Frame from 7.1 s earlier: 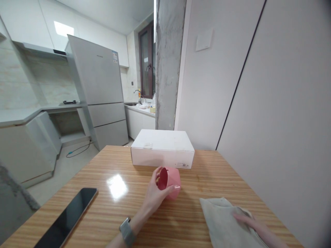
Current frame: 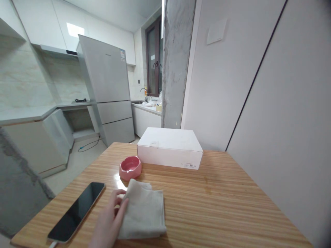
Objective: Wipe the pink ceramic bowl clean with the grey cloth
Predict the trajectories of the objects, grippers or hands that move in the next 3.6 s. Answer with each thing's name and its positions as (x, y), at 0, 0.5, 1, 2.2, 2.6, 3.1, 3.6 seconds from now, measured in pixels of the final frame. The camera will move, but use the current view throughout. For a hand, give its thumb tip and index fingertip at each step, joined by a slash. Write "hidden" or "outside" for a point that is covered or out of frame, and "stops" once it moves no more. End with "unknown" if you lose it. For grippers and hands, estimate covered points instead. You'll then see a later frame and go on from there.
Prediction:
grey cloth: (142, 210) (120, 209) (116, 210) stops
left hand: (131, 198)/(129, 195) (120, 200)/(119, 200) (177, 222)/(177, 238) (177, 224)/(178, 240) stops

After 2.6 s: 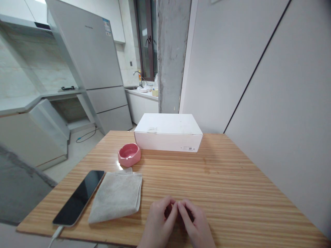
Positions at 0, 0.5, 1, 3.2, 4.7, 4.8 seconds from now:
pink ceramic bowl: (129, 155) (129, 155) (129, 155) (171, 160) stops
grey cloth: (117, 196) (117, 196) (117, 196) (117, 196) (143, 183) (161, 188)
left hand: (178, 203)/(179, 215) (178, 203)/(180, 214) (179, 204)/(180, 215) (173, 167)/(164, 145) (149, 198)/(154, 186) (164, 207)/(170, 193)
right hand: (177, 204)/(174, 215) (177, 204)/(175, 215) (178, 205)/(176, 217) (179, 203)/(180, 220) (186, 195)/(173, 198) (191, 191)/(174, 197)

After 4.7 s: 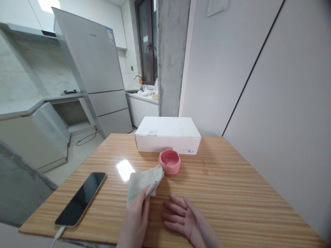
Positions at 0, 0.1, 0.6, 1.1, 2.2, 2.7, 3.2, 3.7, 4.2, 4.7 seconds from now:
pink ceramic bowl: (169, 162) (169, 162) (169, 162) (171, 161) (178, 176) (171, 177) (169, 182) (172, 170) (166, 181) (174, 166)
grey cloth: (144, 184) (161, 189) (188, 208) (195, 201) (187, 162) (180, 169) (176, 171) (182, 167) (176, 176) (184, 168)
left hand: (149, 200)/(154, 188) (164, 208)/(170, 194) (181, 205)/(185, 192) (178, 172)/(171, 153) (170, 156)/(180, 159) (168, 155)/(172, 161) unknown
right hand: (185, 195)/(172, 199) (190, 192)/(174, 198) (187, 199)/(182, 203) (202, 194)/(199, 191) (189, 169)/(186, 158) (181, 188)/(172, 174) (176, 187)/(169, 179) (178, 178)/(174, 175) (175, 193)/(168, 185) (180, 180)/(175, 175)

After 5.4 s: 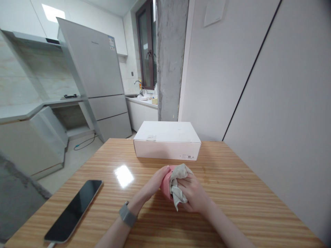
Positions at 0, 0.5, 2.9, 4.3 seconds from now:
pink ceramic bowl: (167, 184) (171, 178) (164, 190) (170, 183)
grey cloth: (178, 184) (182, 178) (176, 191) (181, 184)
right hand: (176, 199)/(172, 193) (179, 193)/(173, 186) (175, 206)/(167, 198) (179, 199)/(174, 194)

